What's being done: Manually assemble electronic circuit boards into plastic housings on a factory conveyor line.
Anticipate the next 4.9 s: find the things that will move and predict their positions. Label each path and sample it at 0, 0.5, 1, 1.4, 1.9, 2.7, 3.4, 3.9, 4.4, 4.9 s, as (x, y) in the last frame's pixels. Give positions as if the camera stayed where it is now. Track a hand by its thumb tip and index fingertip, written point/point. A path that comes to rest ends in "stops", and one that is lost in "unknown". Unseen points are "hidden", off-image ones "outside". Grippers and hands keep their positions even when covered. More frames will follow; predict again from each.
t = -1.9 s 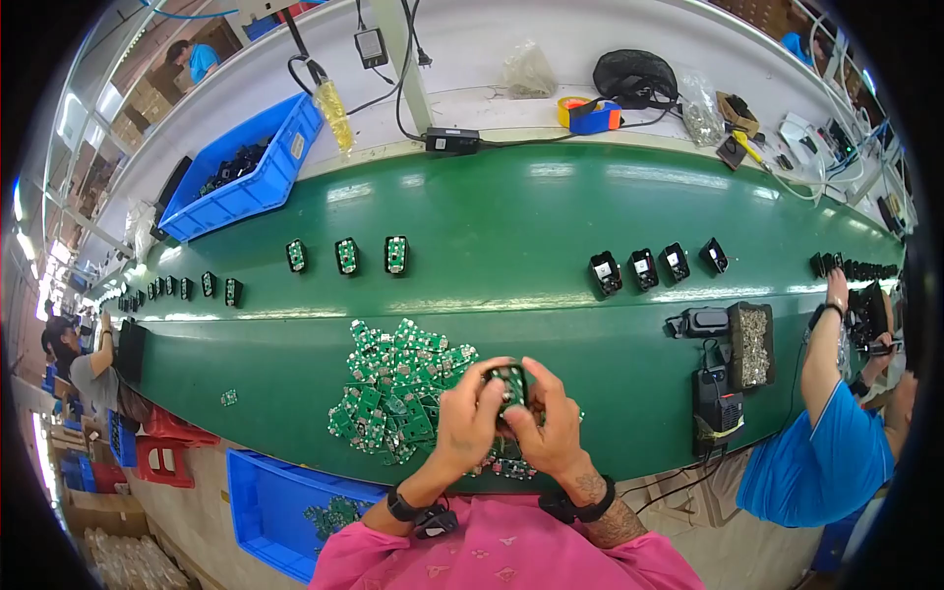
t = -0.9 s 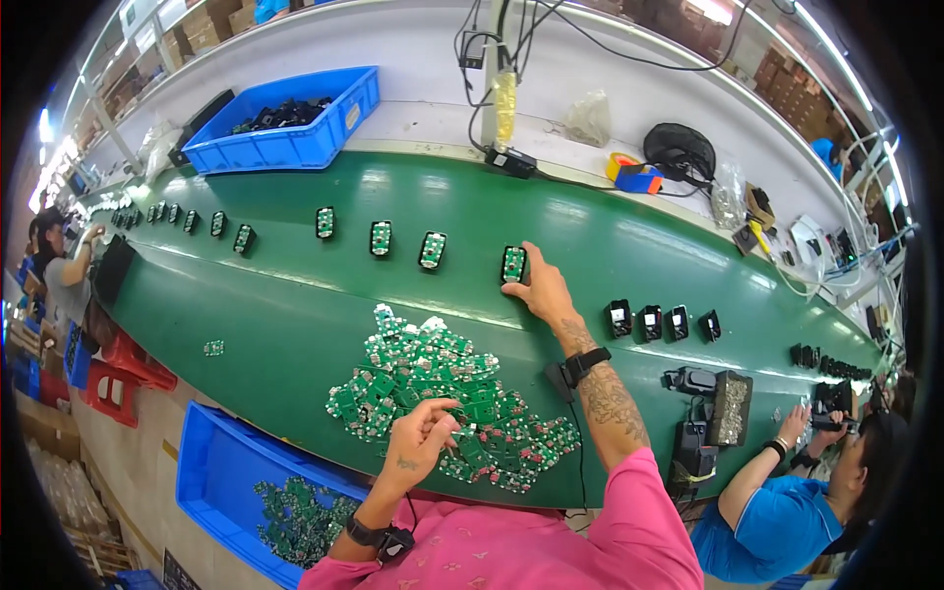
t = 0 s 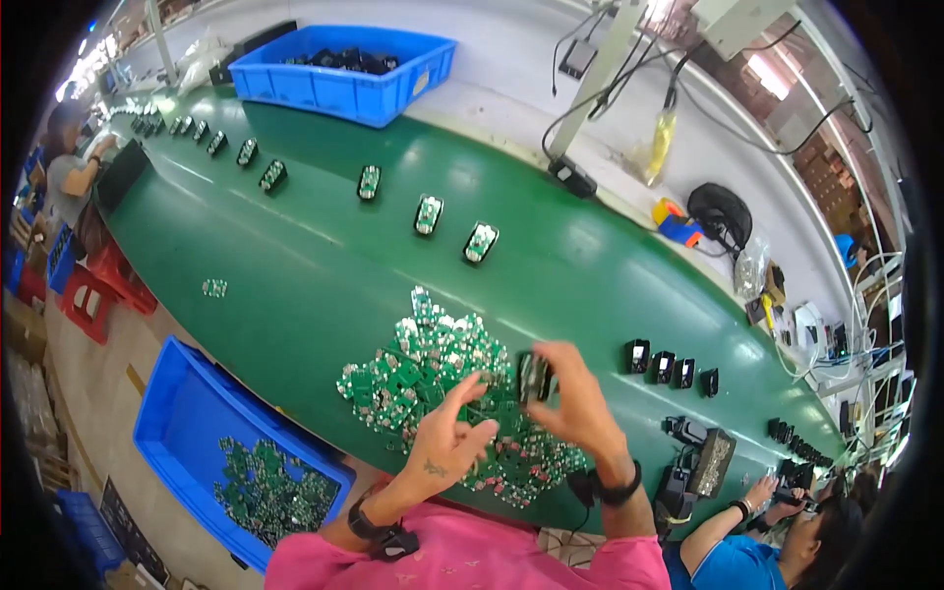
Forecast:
black housing with fitted circuit board: (534, 378) (533, 462) (520, 462) (519, 464) (538, 479) (546, 446) (519, 439) (493, 417) (486, 414) (502, 463)
left hand: (485, 422)/(481, 386) (523, 484)/(544, 438) (516, 456)/(530, 436) (518, 441)/(526, 460) (537, 499)/(560, 463) (543, 432)/(550, 417) (522, 441)/(527, 414) (501, 432)/(509, 390) (502, 448)/(511, 393) (510, 494)/(526, 469)
right hand: (528, 406)/(537, 349) (536, 479)/(544, 438) (506, 497)/(543, 440) (497, 498)/(537, 444) (534, 491)/(543, 467) (539, 478)/(558, 434) (519, 476)/(526, 406) (490, 456)/(523, 392) (491, 455)/(521, 415) (520, 508)/(523, 507)

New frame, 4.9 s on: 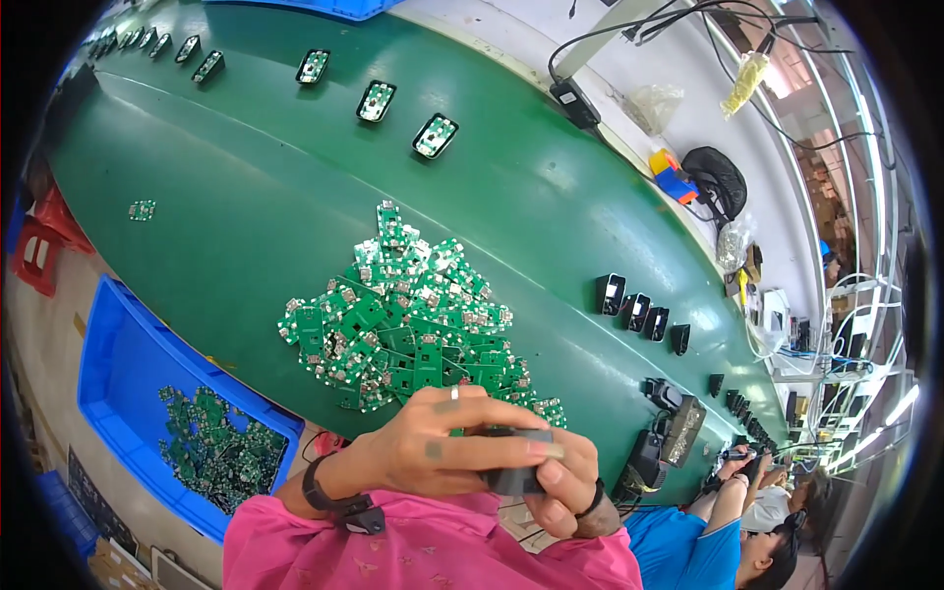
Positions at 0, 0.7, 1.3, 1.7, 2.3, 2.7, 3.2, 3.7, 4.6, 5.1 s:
black housing with fitted circuit board: (516, 460) (527, 186) stops
black plastic housing: (611, 294) (611, 294) (601, 292) (514, 380) (476, 478) (508, 447) (522, 439) (494, 427) (509, 434) (511, 439)
small green circuit board: hidden hidden hidden hidden (539, 407) (559, 366) (590, 412) (579, 435) (567, 440) (531, 438)
left hand: (508, 483)/(543, 465) (456, 431)/(465, 397) (464, 445)/(473, 418) (510, 443)/(507, 377) (483, 509)/(512, 463) (504, 479)/(547, 431) (528, 475)/(550, 414) (512, 460)/(517, 410) (527, 462)/(526, 458) (522, 448)/(522, 443)
right hand: (516, 496)/(534, 508) (510, 211)/(542, 173) (603, 275)/(632, 272) (529, 404)/(548, 369) (529, 409)/(534, 394) (575, 375)/(575, 367) (600, 410)/(602, 384) (593, 429)/(583, 429) (551, 454)/(558, 438) (535, 459)/(544, 445)

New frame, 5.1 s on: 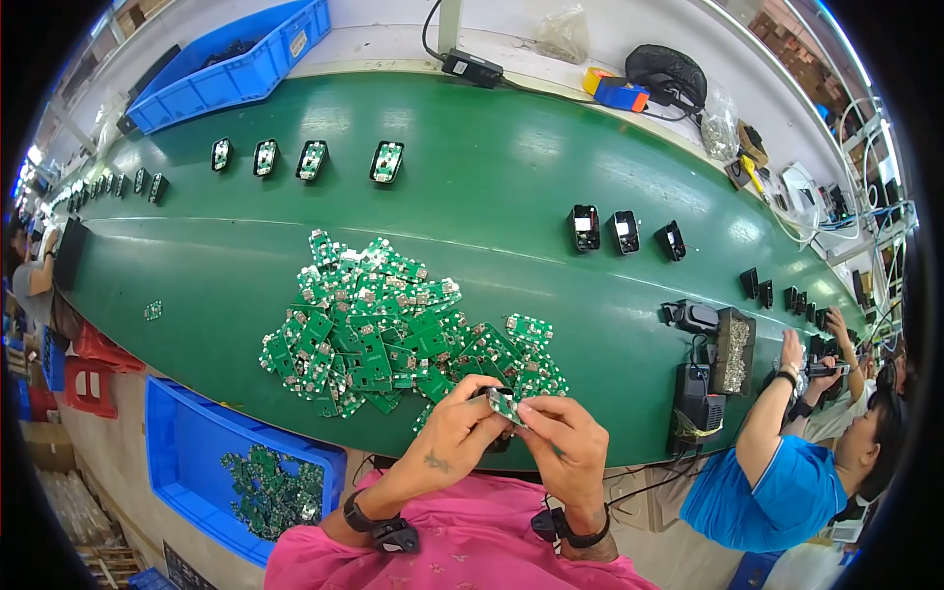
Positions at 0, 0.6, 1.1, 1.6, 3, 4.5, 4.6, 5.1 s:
black plastic housing: (497, 413) (504, 407) (510, 412) (509, 397) (508, 402) (511, 410) (516, 413) (503, 410)
small green circuit board: (506, 406) (504, 421) (513, 423) (509, 415) (514, 422) (508, 428) (514, 422) (503, 411)
left hand: (501, 420)/(506, 414) (519, 446)/(514, 370) (516, 431)/(521, 377) (502, 425)/(504, 365) (499, 435)/(518, 380) (488, 425)/(507, 380) (489, 429)/(508, 387) (491, 404)/(497, 377)
right hand: (522, 429)/(520, 410) (530, 432)/(514, 421) (524, 418)/(523, 410) (519, 426)/(516, 424) (517, 436)/(522, 437) (512, 439)/(519, 445) (519, 429)/(527, 439) (513, 417)/(524, 393)

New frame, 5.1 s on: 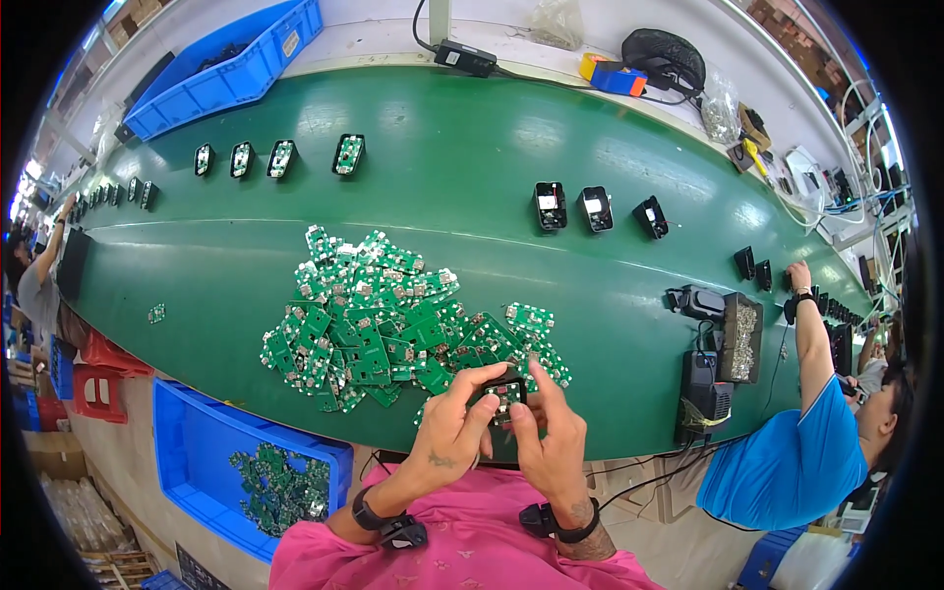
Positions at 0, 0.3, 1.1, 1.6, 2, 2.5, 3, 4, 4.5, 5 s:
black plastic housing: (503, 401) (502, 401) (501, 388) (468, 221) (434, 182) stops
black plastic housing: (550, 206) (550, 206) (550, 206) (550, 206) (550, 206) (550, 206) (550, 206) (522, 202) (580, 326) (548, 371)
small green circuit board: (503, 403) (502, 401) (478, 281) (465, 222) (434, 181) stops
small green circuit board: hidden hidden hidden hidden hidden hidden hidden (614, 318) (640, 310) (539, 378)
bunch of green circuit boards: (529, 350) (529, 350) (529, 350) (529, 350) (529, 350) (532, 343) (573, 348) (605, 349) (626, 348) (626, 348)
left hand: (491, 395)/(498, 368) (496, 394)/(502, 365) (482, 394)/(489, 355) (434, 401)/(434, 370) (418, 421)/(413, 405) (493, 423)/(491, 391) (481, 391)/(483, 348) (513, 235)/(502, 176) (557, 364)/(548, 278) (524, 392)/(535, 377)
right hand: (515, 408)/(525, 384) (515, 406)/(524, 361) (499, 413)/(516, 361) (473, 258)/(479, 195) (455, 269)/(482, 197) (530, 375)/(540, 333) (506, 364)/(513, 313) (611, 332)/(624, 304) (657, 314)/(649, 307) (562, 386)/(558, 365)

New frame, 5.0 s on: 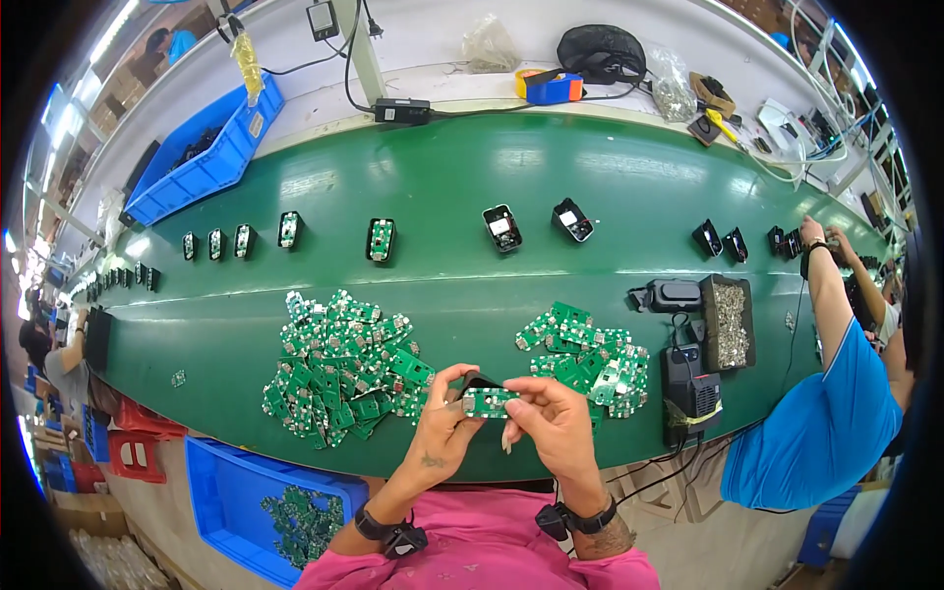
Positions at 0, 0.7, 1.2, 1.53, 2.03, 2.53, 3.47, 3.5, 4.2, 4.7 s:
black plastic housing: (479, 394) (455, 395) (459, 392) (448, 386) (461, 401) (462, 406) (457, 405) (460, 401) (477, 402) (469, 402)
small green circuit board: (488, 401) (447, 401) (450, 404) (447, 404) (453, 422) (456, 429) (457, 420) (460, 418) (467, 425) (467, 405)
left hand: (483, 415)/(491, 400) (463, 417)/(459, 375) (469, 417)/(463, 375) (458, 416)/(452, 376) (468, 431)/(470, 392) (470, 438)/(476, 399) (475, 429)/(471, 382) (473, 429)/(471, 381) (450, 421)/(468, 388) (469, 410)/(469, 381)
right hand: (512, 407)/(507, 387) (490, 409)/(499, 388) (474, 416)/(476, 416) (477, 427)/(481, 425) (483, 437)/(487, 435) (486, 440)/(494, 439) (491, 417)/(495, 415) (491, 416)/(495, 414) (469, 431)/(477, 438) (482, 414)/(497, 423)

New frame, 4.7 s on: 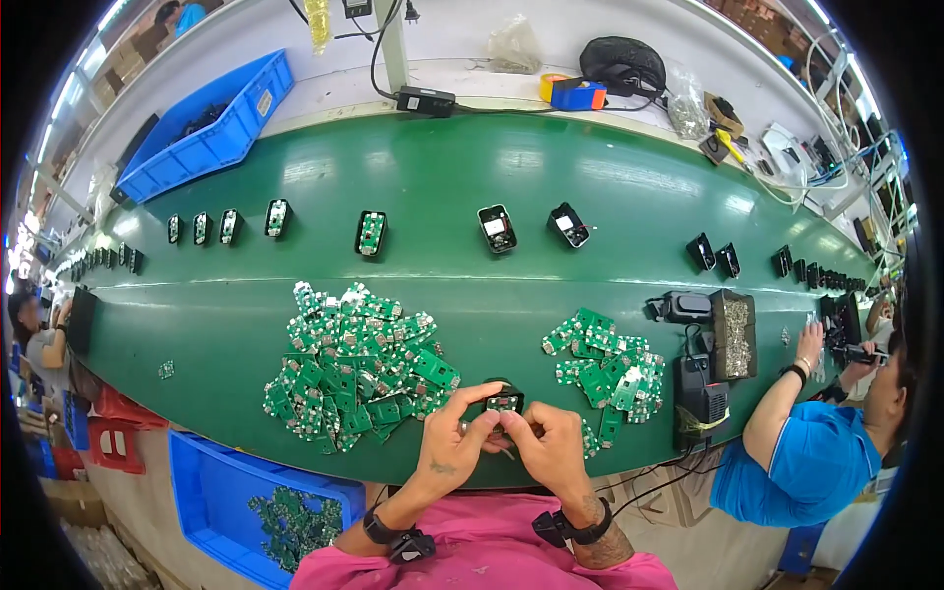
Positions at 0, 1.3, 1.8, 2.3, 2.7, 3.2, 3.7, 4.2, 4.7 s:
black plastic housing: (503, 407) (453, 393) (425, 237) (400, 245) stops
black plastic housing: (497, 229) (497, 229) (497, 229) (467, 246) (451, 426) (451, 438) (496, 476) (498, 459) (505, 447)
small green circuit board: (503, 410) (453, 393) (425, 235) (399, 245) stops
small green circuit board: (587, 438) (587, 438) (587, 438) (587, 438) (587, 438) (567, 474) (535, 458) (519, 470) (525, 457)
left hand: (493, 415)/(493, 384) (465, 390)/(462, 359) (477, 445)/(476, 414) (470, 446)/(452, 394) (477, 453)/(459, 395) (481, 446)/(490, 453) (522, 476)/(521, 491) (525, 484)/(523, 441) (514, 467)/(522, 426)
right hand: (506, 418)/(519, 428) (480, 420)/(483, 360) (437, 267)/(449, 222) (479, 279)/(500, 238) (544, 474)/(563, 408) (581, 489)/(566, 481) (545, 471)/(547, 455) (541, 481)/(534, 469) (552, 466)/(544, 455)

